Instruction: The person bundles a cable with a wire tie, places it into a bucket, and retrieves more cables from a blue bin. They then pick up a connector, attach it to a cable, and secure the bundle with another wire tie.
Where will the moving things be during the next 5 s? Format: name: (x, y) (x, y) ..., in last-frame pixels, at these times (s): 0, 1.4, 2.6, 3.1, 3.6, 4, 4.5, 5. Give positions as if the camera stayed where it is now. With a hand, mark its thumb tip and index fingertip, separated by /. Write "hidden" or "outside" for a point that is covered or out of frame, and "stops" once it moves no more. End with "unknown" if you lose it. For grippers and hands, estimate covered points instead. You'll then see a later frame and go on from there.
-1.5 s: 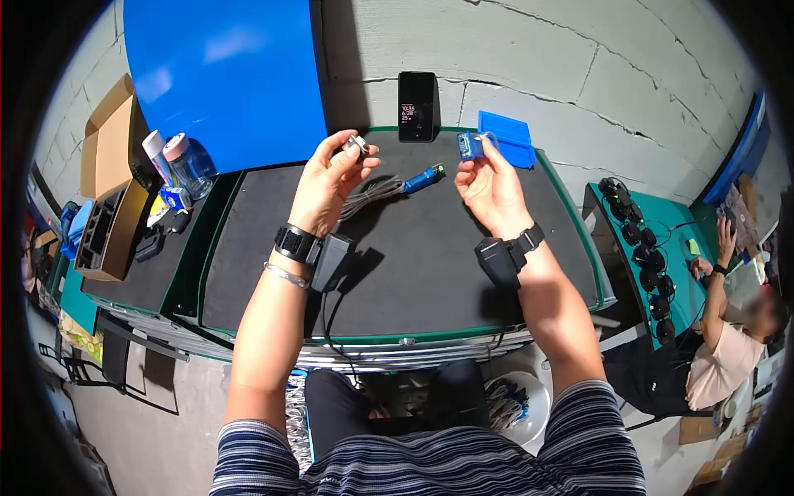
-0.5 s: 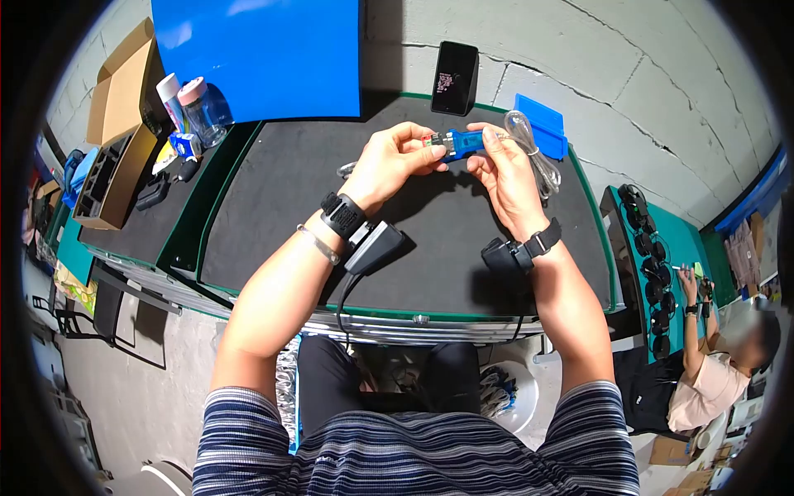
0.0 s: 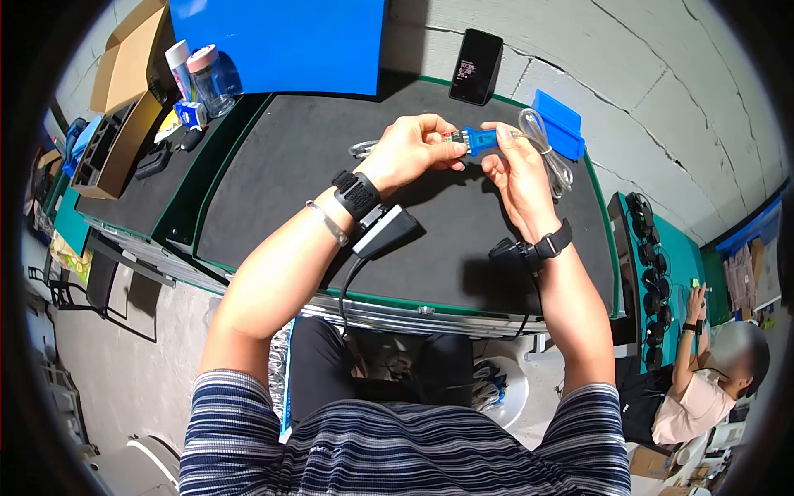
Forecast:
silver cable bundle with blue serial plug: (531, 138) (516, 125) (493, 135) (481, 133) (495, 149) (463, 159) (478, 155) (509, 136)
small red circuit board connector: (454, 140) (433, 131) (478, 226) (475, 226) (480, 276) (471, 282) (502, 274) (491, 240)
left hand: (463, 147)/(458, 141) (454, 147)/(444, 121) (476, 140)/(473, 128) (464, 121)/(460, 117) (436, 74)/(442, 61) (445, 94)/(437, 86) (439, 84)/(449, 81) (479, 151)/(468, 163)
right hand: (505, 127)/(485, 129) (529, 125)/(514, 108) (474, 150)/(475, 134) (472, 157)/(464, 142) (514, 135)/(463, 137) (483, 141)/(435, 156) (493, 138)/(447, 157) (529, 124)/(489, 115)

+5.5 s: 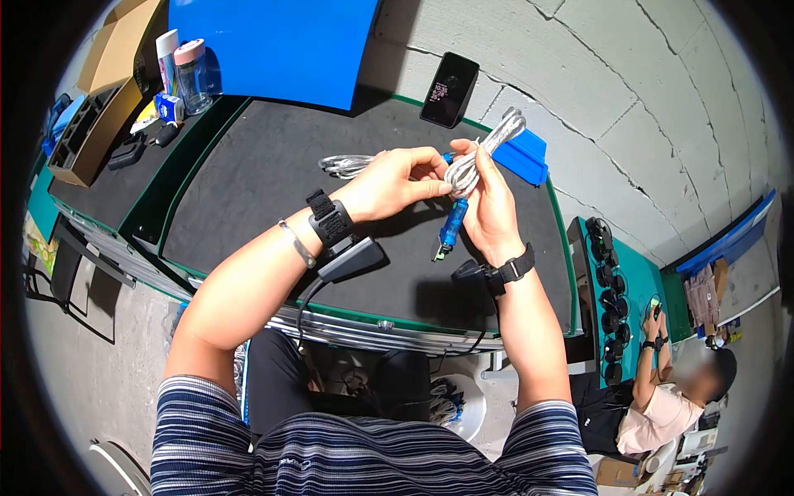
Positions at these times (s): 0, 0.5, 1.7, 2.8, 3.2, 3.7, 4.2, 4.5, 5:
silver cable bundle with blue serial plug: (471, 165) (472, 161) (459, 161) (482, 183) (493, 179) (490, 164) stops
silver cable bundle with blue plug and red connector: (354, 165) (354, 165) (354, 165) (392, 164) (438, 135) (460, 170) (469, 177) (469, 188) (462, 186)
small red circuit board connector: (440, 253) (437, 253) (440, 252) (468, 245) (465, 258) stops
left hand: (448, 188)/(441, 182) (441, 174)/(434, 166) (441, 171)/(433, 160) (375, 171)/(370, 156) (419, 141)/(429, 147) (442, 199)/(439, 169) (444, 152)/(441, 148) (446, 188)/(451, 150) (443, 192)/(443, 164)
right hand: (486, 148)/(459, 148) (474, 159)/(456, 146) (456, 165)/(455, 139) (497, 160)/(478, 155) (507, 147)/(490, 156) (471, 159)/(462, 142) (478, 155)/(471, 142) (472, 160)/(474, 142) (466, 162)/(467, 141)

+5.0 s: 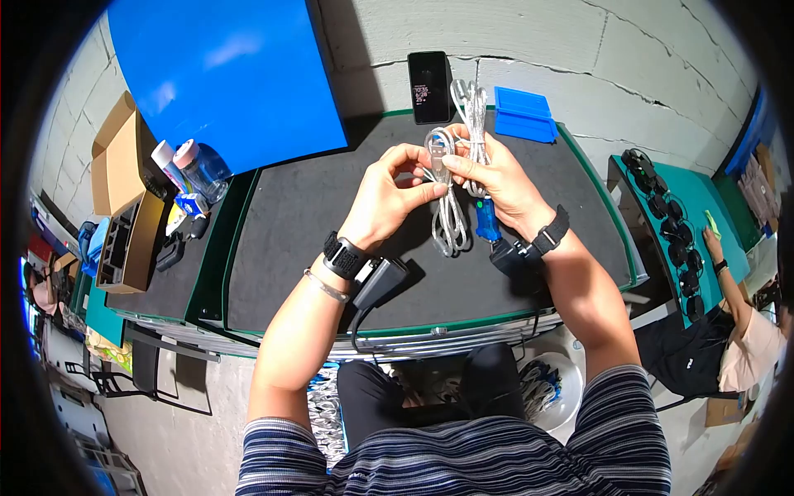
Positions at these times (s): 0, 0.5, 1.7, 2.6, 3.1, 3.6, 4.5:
silver cable bundle with blue serial plug: (476, 149) (472, 148) (459, 132) (457, 158) (460, 165) (619, 324) (543, 407)
silver cable bundle with blue plug and red connector: (444, 184) (439, 172) (448, 185) (410, 141) (427, 195) (440, 217) (450, 231)
left hand: (443, 192)/(433, 166) (440, 191)/(433, 167) (334, 116)/(365, 121) (407, 163)/(413, 142) (415, 156)/(429, 165) (417, 184)/(424, 187) (441, 193)/(445, 192)
right hand: (448, 156)/(445, 134) (449, 156)/(439, 135) (465, 147)/(431, 144) (458, 146)/(431, 151) (448, 153)/(432, 158) (635, 302)/(633, 280) (550, 422)/(548, 415)

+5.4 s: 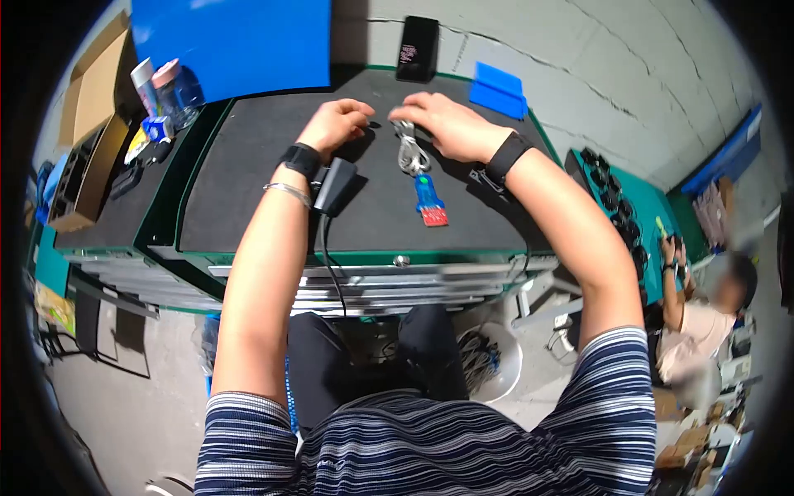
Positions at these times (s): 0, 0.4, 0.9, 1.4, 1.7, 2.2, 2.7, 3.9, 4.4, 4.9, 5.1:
silver cable bundle with blue plug and red connector: (413, 157) (402, 130) (428, 89) (414, 125) (406, 143) (408, 142) (414, 138) (424, 142) (426, 140) (437, 116) (429, 115)
left hand: (365, 119)/(373, 114) (365, 92)/(371, 92) (360, 69)/(377, 86) (349, 64)/(357, 72) (360, 66)/(370, 74) (375, 69)/(390, 79) (363, 57)/(379, 68) (350, 60)/(380, 78) (380, 74)/(391, 89) (414, 107)/(414, 113) (432, 148)/(420, 129)
right hand: (433, 140)/(405, 126) (411, 124)/(407, 110) (432, 91)/(428, 93) (416, 98)/(399, 122) (393, 122)/(380, 128) (404, 104)/(382, 115) (411, 102)/(379, 116) (413, 97)/(388, 122) (417, 96)/(392, 117) (452, 74)/(426, 82) (455, 72)/(436, 75)

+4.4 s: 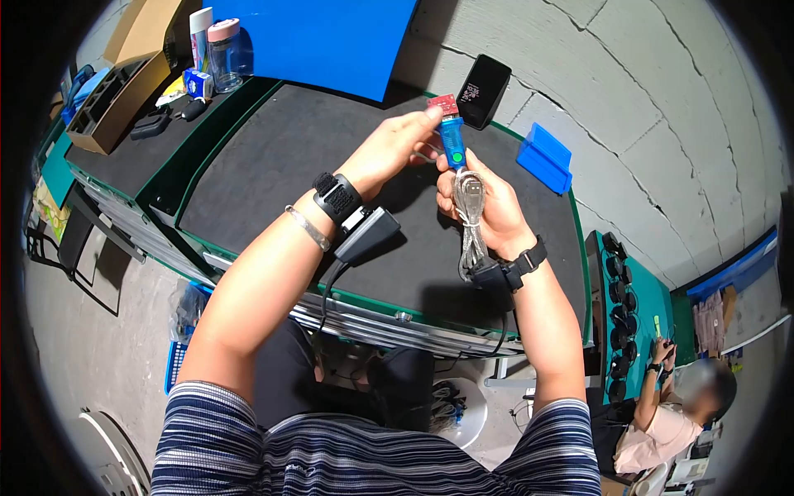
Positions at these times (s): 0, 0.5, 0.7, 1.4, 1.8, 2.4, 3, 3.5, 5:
silver cable bundle with blue plug and red connector: (469, 202) (487, 179) (480, 175) (472, 168) (467, 160) (462, 170) (493, 152) (496, 165) (497, 156)
left hand: (445, 116)/(449, 134) (467, 163)/(463, 166) (471, 212)/(465, 186) (472, 176)/(464, 159) (475, 180)/(459, 152) (461, 147)/(461, 153) (473, 172)/(470, 168) (479, 217)/(478, 179) (469, 161)/(449, 174)
right hand: (474, 151)/(442, 166) (516, 139)/(488, 138) (520, 137)/(500, 134) (511, 139)/(499, 136) (486, 146)/(479, 147) (496, 142)/(481, 147) (530, 135)/(516, 136) (527, 139)/(504, 123) (535, 133)/(519, 114)

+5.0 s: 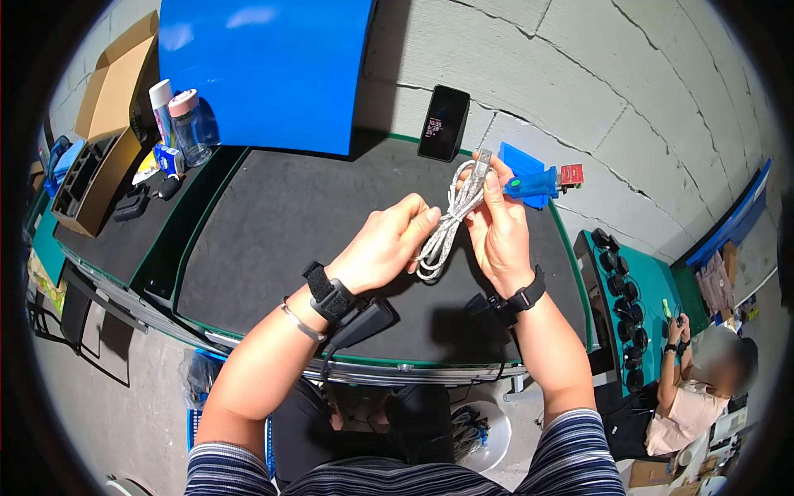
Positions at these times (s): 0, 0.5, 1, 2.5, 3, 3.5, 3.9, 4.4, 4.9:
silver cable bundle with blue plug and red connector: (465, 202) (460, 204) (459, 202) (464, 208) (466, 209) (457, 205) (449, 204) (452, 210) (439, 206)
left hand: (438, 214)/(421, 229) (425, 254)/(422, 219) (428, 245)/(418, 225) (428, 245)/(428, 221) (421, 242)/(422, 225) (432, 244)/(431, 241) (433, 257)/(438, 257) (435, 263)/(443, 267) (423, 239)/(420, 243)
right hand: (498, 172)/(480, 153) (495, 176)/(483, 160) (494, 179)/(483, 157) (478, 190)/(468, 180) (448, 206)/(450, 193) (444, 207)/(436, 192) (451, 207)/(428, 196) (459, 214)/(422, 203) (436, 214)/(413, 207)

